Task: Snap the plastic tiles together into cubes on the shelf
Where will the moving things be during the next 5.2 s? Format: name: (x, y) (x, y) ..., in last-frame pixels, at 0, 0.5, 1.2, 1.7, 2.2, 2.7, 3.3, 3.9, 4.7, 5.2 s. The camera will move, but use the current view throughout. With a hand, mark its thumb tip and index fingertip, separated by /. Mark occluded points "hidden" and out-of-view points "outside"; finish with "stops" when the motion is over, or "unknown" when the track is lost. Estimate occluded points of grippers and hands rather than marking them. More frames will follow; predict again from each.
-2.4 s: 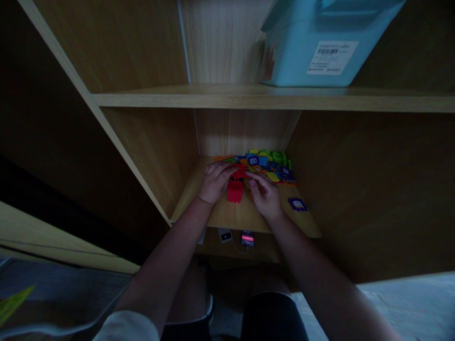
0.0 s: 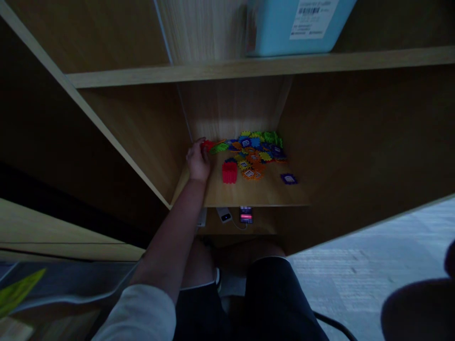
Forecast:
red square plastic tile: hidden hidden (248, 165) (237, 149) (252, 152) (246, 150) (239, 148) (231, 151) stops
left hand: (204, 148)/(204, 140) (204, 148)/(206, 141) (207, 155)/(213, 151) (212, 150)/(215, 150) (208, 150)/(213, 150) (206, 149)/(211, 149) (212, 151)/(216, 150) (222, 156)/(223, 159) stops

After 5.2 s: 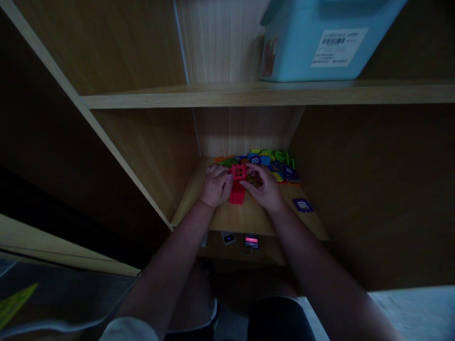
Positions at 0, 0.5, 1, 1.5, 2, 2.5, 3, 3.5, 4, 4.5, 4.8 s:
red square plastic tile: (240, 172) (240, 180) (240, 185) (239, 186) (238, 186) (238, 186) (238, 186) (238, 186) (238, 186) (238, 186) hidden
red square plastic tile: (214, 163) (214, 163) (214, 163) (214, 163) (214, 163) (214, 163) (213, 165) (217, 167) (222, 168) (230, 172) (242, 180)
left hand: (232, 177)/(232, 181) (210, 165)/(218, 164) (211, 163)/(216, 165) (212, 163)/(217, 166) (213, 163)/(218, 165) (213, 163)/(218, 165) (214, 164)/(213, 155) (214, 166)/(216, 166) (218, 169)/(222, 164) (223, 172)/(229, 167) (234, 179)/(240, 175)
right hand: (241, 182)/(245, 165) (244, 187)/(247, 179) (242, 192)/(245, 183) (241, 193)/(245, 185) (241, 194)/(244, 184) (241, 193)/(244, 184) (257, 179)/(250, 179) (258, 178)/(250, 179) (255, 179)/(249, 179) (249, 183)/(247, 172) (247, 185)/(245, 170)

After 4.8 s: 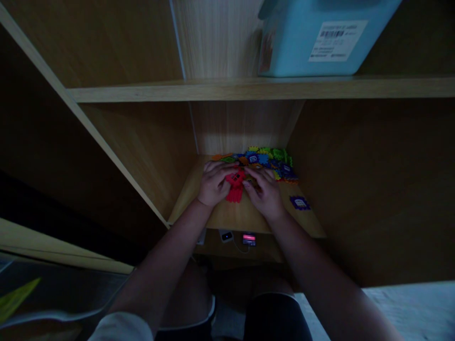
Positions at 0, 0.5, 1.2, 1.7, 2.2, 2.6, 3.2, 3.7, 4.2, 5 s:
left hand: (231, 177)/(237, 173) (235, 183)/(242, 174) (230, 179)/(234, 168) (231, 174)/(233, 169) (230, 173)/(233, 167) (229, 187)/(228, 163) (231, 197)/(230, 170) stops
right hand: (244, 183)/(243, 168) (235, 193)/(239, 171) (238, 187)/(250, 172) (241, 185)/(249, 169) (238, 190)/(244, 174) (242, 187)/(246, 176) (239, 190)/(242, 181) (238, 190)/(241, 182) (240, 189)/(242, 180) (241, 188)/(241, 177)

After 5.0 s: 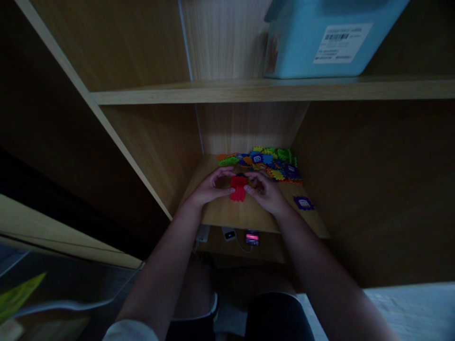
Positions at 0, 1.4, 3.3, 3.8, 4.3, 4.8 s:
left hand: (234, 192)/(234, 170) (218, 173)/(220, 176) (227, 200)/(223, 187) (228, 201)/(228, 187) stops
right hand: (245, 186)/(245, 176) (280, 177)/(275, 177) (236, 202)/(242, 176) stops

